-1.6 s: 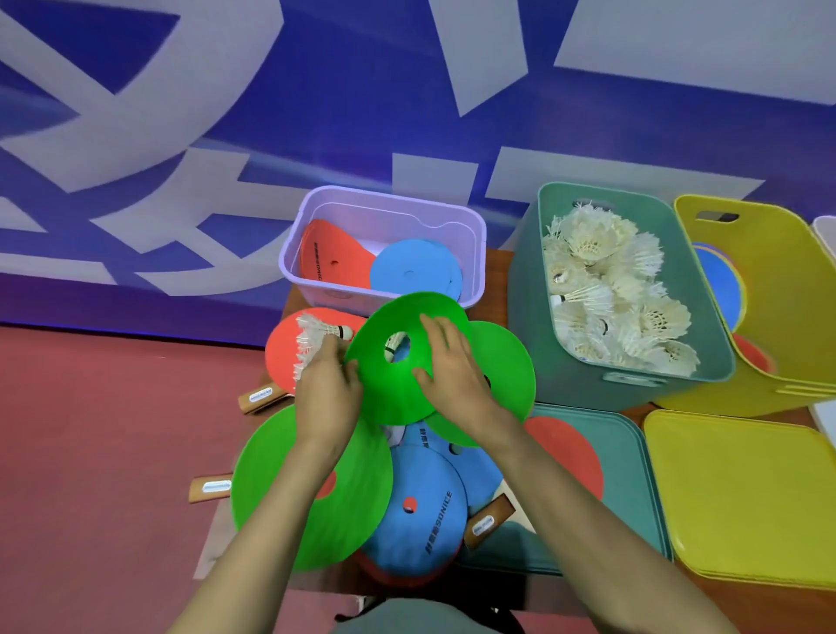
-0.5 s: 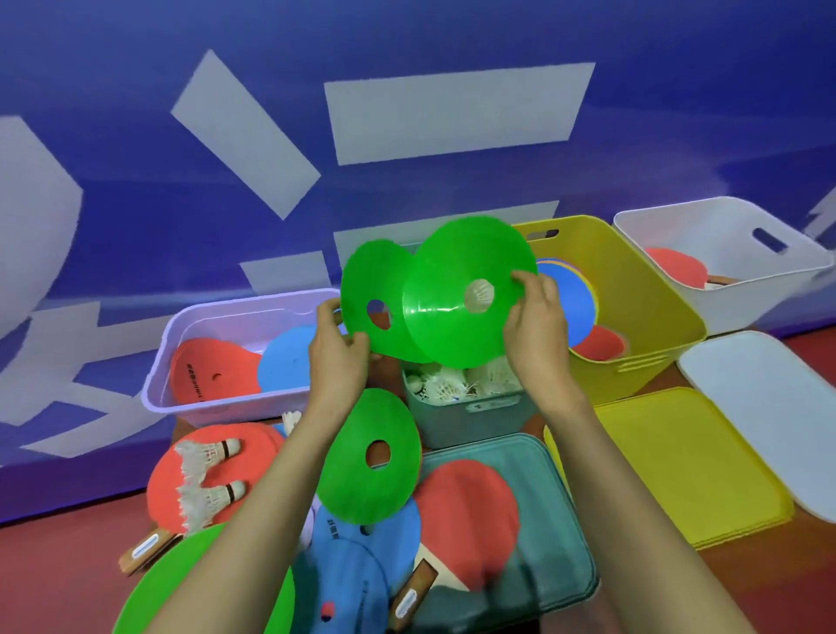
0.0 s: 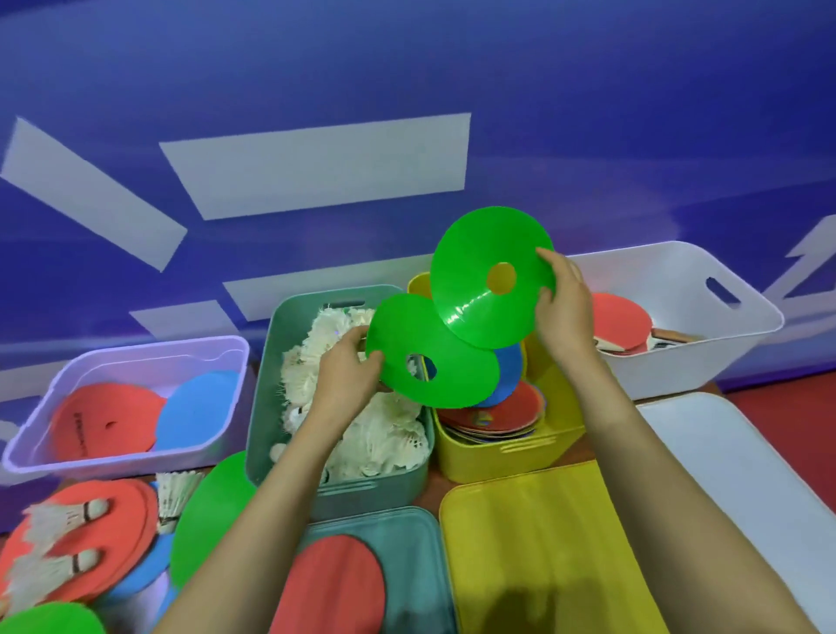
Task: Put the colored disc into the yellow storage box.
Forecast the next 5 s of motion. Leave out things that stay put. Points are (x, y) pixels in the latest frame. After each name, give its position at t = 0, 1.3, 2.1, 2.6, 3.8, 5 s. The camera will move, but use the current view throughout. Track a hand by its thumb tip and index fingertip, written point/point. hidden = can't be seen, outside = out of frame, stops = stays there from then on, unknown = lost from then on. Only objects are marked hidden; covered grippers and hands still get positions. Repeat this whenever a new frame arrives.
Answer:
green disc cone: (494, 276) (483, 342) (483, 342) (483, 342) hidden hidden
green disc cone: (428, 356) (485, 410) (485, 410) (485, 410) (485, 410) hidden
green disc cone: (209, 516) (209, 516) (205, 534) (220, 532) (368, 323) (471, 331)
red disc cone: hidden hidden hidden hidden (349, 414) (506, 391)
left hand: (373, 354)/(378, 327) (316, 417)/(315, 394) (169, 582)/(172, 540) (171, 562)/(185, 533) (281, 407)/(281, 377) (476, 378)/(474, 359)
right hand: (556, 297)/(543, 252) (354, 399)/(344, 372) (245, 553)/(252, 510) (265, 567)/(255, 506) (445, 332)/(439, 303) (502, 327)/(493, 299)

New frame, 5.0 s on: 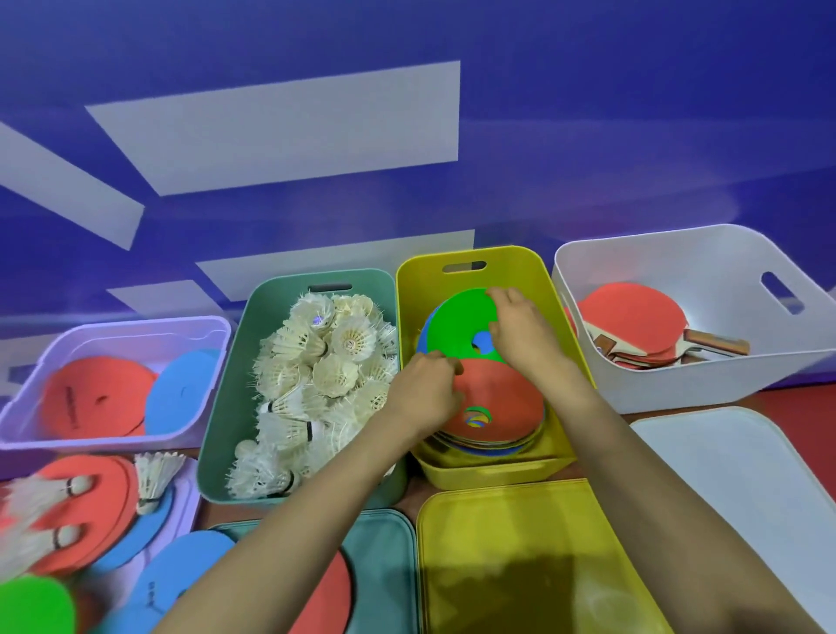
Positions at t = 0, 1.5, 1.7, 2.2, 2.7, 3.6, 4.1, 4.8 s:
white shuttlecock: (46, 494) (54, 486) (51, 482) (40, 452) (248, 389) (257, 311) (263, 309) (278, 326)
white shuttlecock: (154, 478) (143, 478) (134, 492) (120, 442) (364, 396) (324, 343) (306, 323) (309, 325)
left hand: (458, 387)/(460, 362) (27, 501)/(35, 472) (14, 502)/(26, 482) (8, 478)/outside (234, 399)/(228, 363) (243, 327)/(265, 310) (248, 325)/(273, 311) (273, 352)/(296, 331)
right hand: (498, 327)/(491, 292) (135, 484)/(139, 449) (128, 489)/(126, 475) (110, 462)/(111, 446) (370, 406)/(364, 398) (315, 346)/(311, 320) (314, 338)/(324, 324) (323, 336)/(330, 317)

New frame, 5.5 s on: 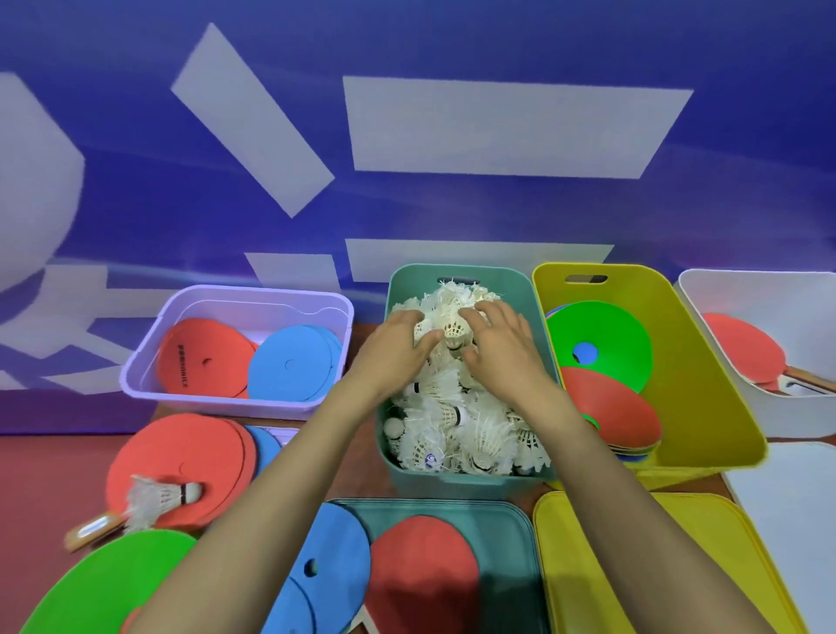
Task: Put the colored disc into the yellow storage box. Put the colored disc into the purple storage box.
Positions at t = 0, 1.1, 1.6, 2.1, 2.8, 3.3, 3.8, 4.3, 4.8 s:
white shuttlecock: (159, 498) (154, 489) (315, 357) (495, 337) (485, 376) (474, 371) hidden hidden hidden
flat red disc: (248, 456) (248, 456) (248, 456) (248, 456) (248, 456) (248, 456) (248, 457) (247, 458) (160, 444)
left hand: (440, 328)/(421, 312) (148, 487)/(153, 459) (303, 381)/(311, 377) (472, 361)/(481, 365) (466, 369)/(485, 366) (442, 381)/(457, 375) (213, 484)/(232, 464) (128, 499)/(126, 478) (130, 486)/(122, 469)
right hand: (466, 343)/(461, 307) (183, 493)/(183, 476) (349, 385)/(357, 339) (511, 334)/(510, 327) (501, 370)/(486, 362) (491, 383)/(482, 353) (277, 454)/(272, 425) (226, 486)/(261, 451) (230, 468)/(255, 438)

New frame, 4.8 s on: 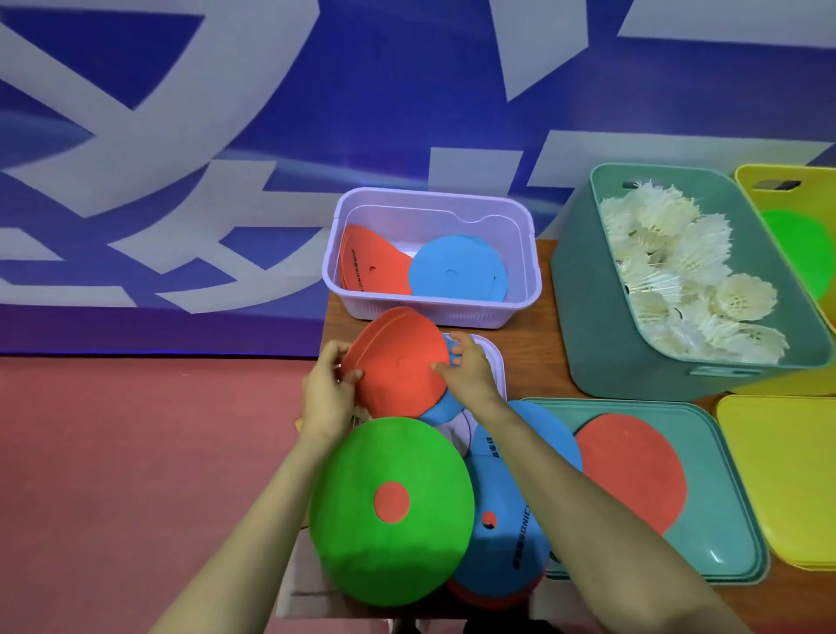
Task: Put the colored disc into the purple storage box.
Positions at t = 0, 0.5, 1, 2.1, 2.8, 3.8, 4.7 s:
flat red disc: (402, 366) (458, 302) (492, 229) (392, 266) (375, 265) stops
flat red disc: (366, 342) (406, 266) (391, 236) (361, 228) hidden hidden hidden
flat blue disc: (503, 526) (503, 526) (503, 526) (503, 526) (503, 526) (514, 428) (425, 233)
flat blue disc: (542, 438) (542, 438) (542, 438) (542, 438) (542, 438) (581, 371) (485, 252)
left hand: (358, 377)/(356, 359) (400, 306)/(390, 287) (364, 236)/(364, 209) (360, 253)/(356, 237) (503, 398)/(505, 385) (514, 400)/(524, 392) (394, 219)/(389, 210)
right hand: (435, 366)/(447, 340) (513, 289)/(513, 280) (535, 223)/(523, 216) (405, 227)/(399, 209) (557, 385)/(549, 363) (600, 353)/(584, 337) (505, 247)/(501, 229)

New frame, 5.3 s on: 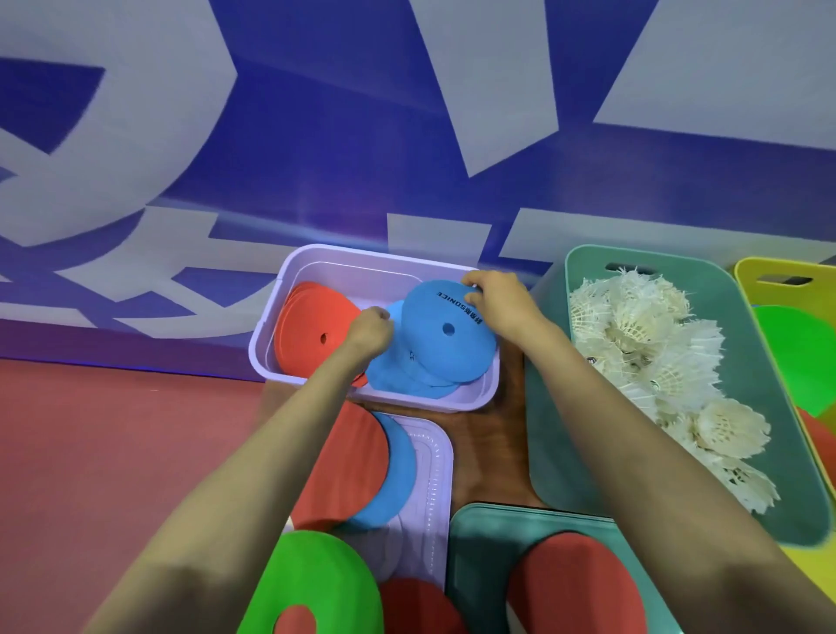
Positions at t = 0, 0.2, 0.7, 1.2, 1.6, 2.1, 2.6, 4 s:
flat blue disc: (448, 329) (448, 339) (437, 335) (419, 343) stops
flat red disc: (418, 609) (418, 609) (418, 609) (418, 609) (418, 609) (404, 624) (481, 491) (337, 328)
left hand: (387, 324)/(388, 336) (387, 340)/(398, 340) (379, 336)/(381, 327) (381, 334)/(379, 303) (422, 522)/(429, 484) (417, 601)/(432, 566) (446, 517)/(454, 515) (297, 339)/(309, 333)
right hand: (469, 293)/(463, 287) (467, 303)/(461, 305) (461, 294)/(453, 293) (437, 329)/(432, 280) (469, 506)/(455, 470) outside/(453, 566) (518, 529)/(491, 514) (368, 337)/(358, 318)

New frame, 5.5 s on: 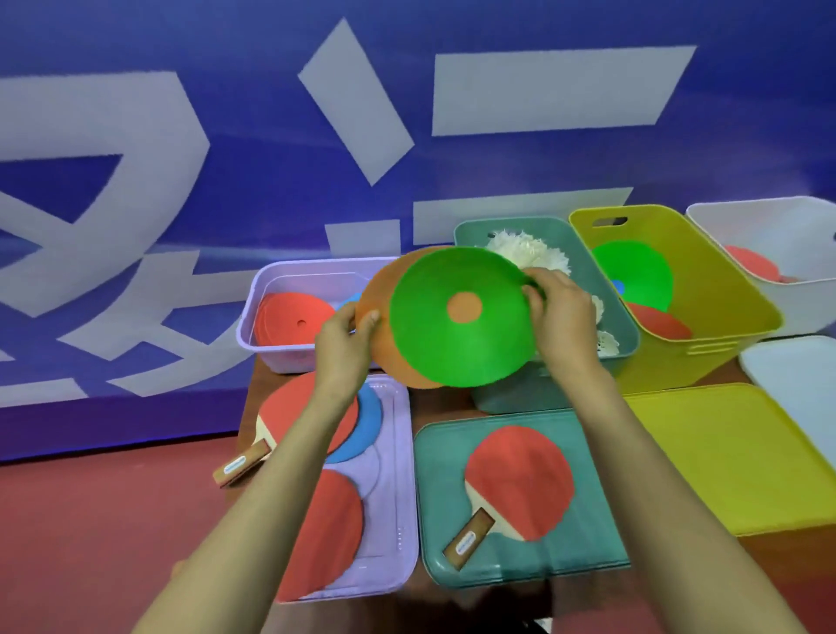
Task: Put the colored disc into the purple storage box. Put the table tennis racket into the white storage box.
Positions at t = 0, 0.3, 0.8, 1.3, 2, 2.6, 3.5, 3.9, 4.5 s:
green disc cone: (464, 315) (592, 222) (673, 207) (631, 261) (641, 265) stops
orange disc cone: (381, 318) (506, 274) (654, 293) (643, 325) (669, 321) stops
red table tennis racket: (320, 533) (320, 533) (320, 533) (320, 533) (320, 533) (320, 533) (308, 521) (347, 493) (453, 402)
red table tennis racket: (516, 485) (516, 485) (516, 485) (516, 485) (516, 485) (516, 485) (525, 478) (528, 474) (594, 436)
left hand: (380, 312)/(379, 326) (479, 275)/(472, 246) (630, 249)/(624, 240) (624, 284)/(617, 290) (590, 292)/(589, 279) (385, 445)/(391, 421) (279, 527)/(258, 499) (308, 482)/(310, 470) (424, 442)/(420, 413)
right hand: (530, 290)/(523, 271) (670, 242)/(665, 175) (732, 197)/(713, 180) (669, 239)/(646, 223) (646, 270)/(632, 248) (469, 410)/(454, 397) (460, 526)/(466, 498) (474, 547)/(501, 526) (525, 511)/(577, 486)

